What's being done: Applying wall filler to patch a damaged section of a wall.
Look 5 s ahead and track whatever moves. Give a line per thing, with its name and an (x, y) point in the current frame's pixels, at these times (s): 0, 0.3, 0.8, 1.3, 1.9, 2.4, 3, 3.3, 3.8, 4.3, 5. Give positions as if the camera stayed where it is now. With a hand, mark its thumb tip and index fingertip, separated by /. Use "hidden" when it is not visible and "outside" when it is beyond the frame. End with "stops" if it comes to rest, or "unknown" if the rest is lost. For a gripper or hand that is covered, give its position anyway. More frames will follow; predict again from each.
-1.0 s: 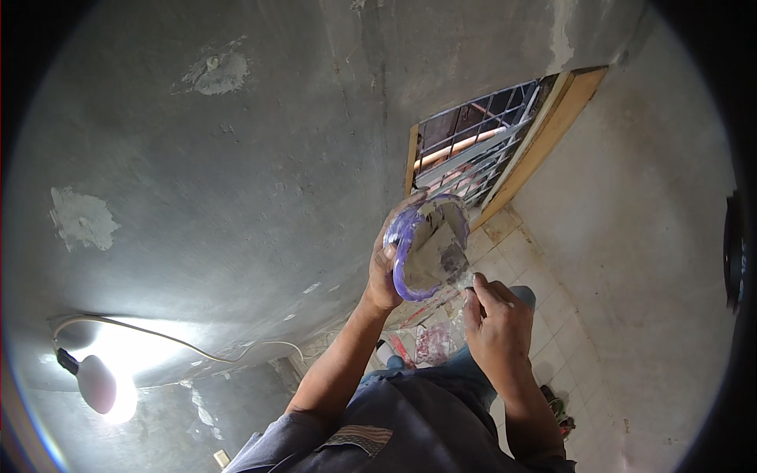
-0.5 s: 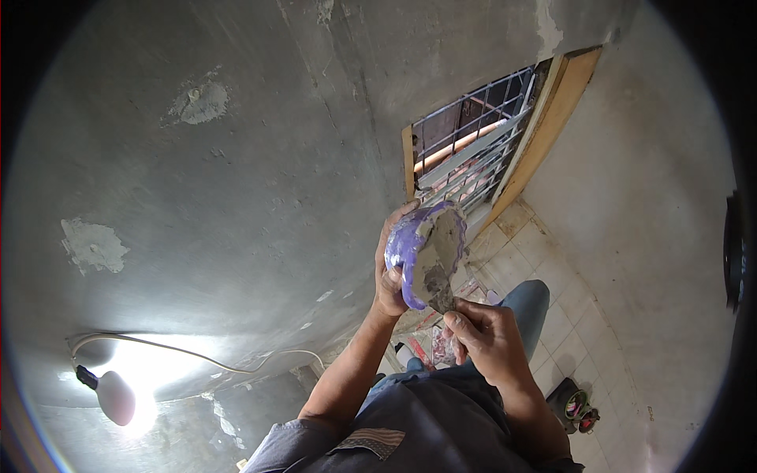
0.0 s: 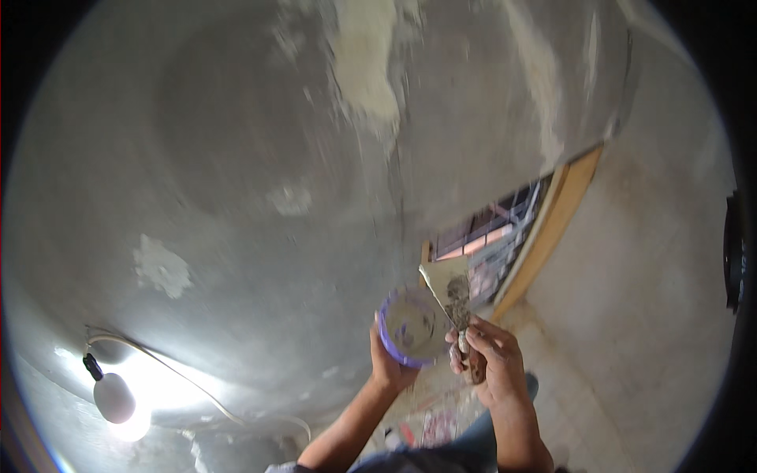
purple tub of wall filler: (413, 326) (413, 329) (398, 322) (386, 322) (390, 323) (394, 321) (397, 319) (398, 319) (393, 311) (390, 311) (383, 311)
putty knife: (458, 311) (486, 113) outside outside outside outside outside (446, 26) (471, 133) outside outside
left hand: (374, 317)/(412, 299) (374, 319)/(413, 301) (358, 313)/(400, 293) (347, 315)/(388, 295) (350, 315)/(391, 297) unknown
right hand: (472, 327)/(454, 320) (498, 142)/(474, 135) outside outside outside outside outside (478, 71)/(455, 33) (505, 184)/(488, 131) outside (478, 45)/(451, 10)

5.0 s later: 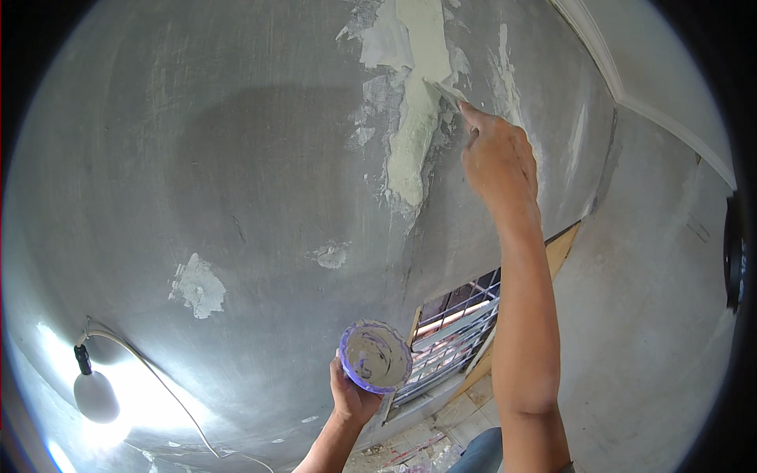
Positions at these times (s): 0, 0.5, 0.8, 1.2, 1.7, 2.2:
purple tub of wall filler: (376, 357) (375, 356) (369, 356) (367, 360) (383, 375) (423, 415)
putty knife: (457, 99) (441, 190) (421, 228) (415, 291) (439, 373) (452, 405)
left hand: (334, 355)/(371, 339) (333, 355)/(369, 338) (330, 354)/(364, 338) (331, 351)/(366, 335) (342, 366)/(380, 354) (399, 399)/(425, 400)
right hand: (486, 150)/(471, 116) (452, 235)/(443, 199) (435, 270)/(427, 237) (442, 325)/(426, 290) (455, 388)/(449, 364) (444, 416)/(445, 420)

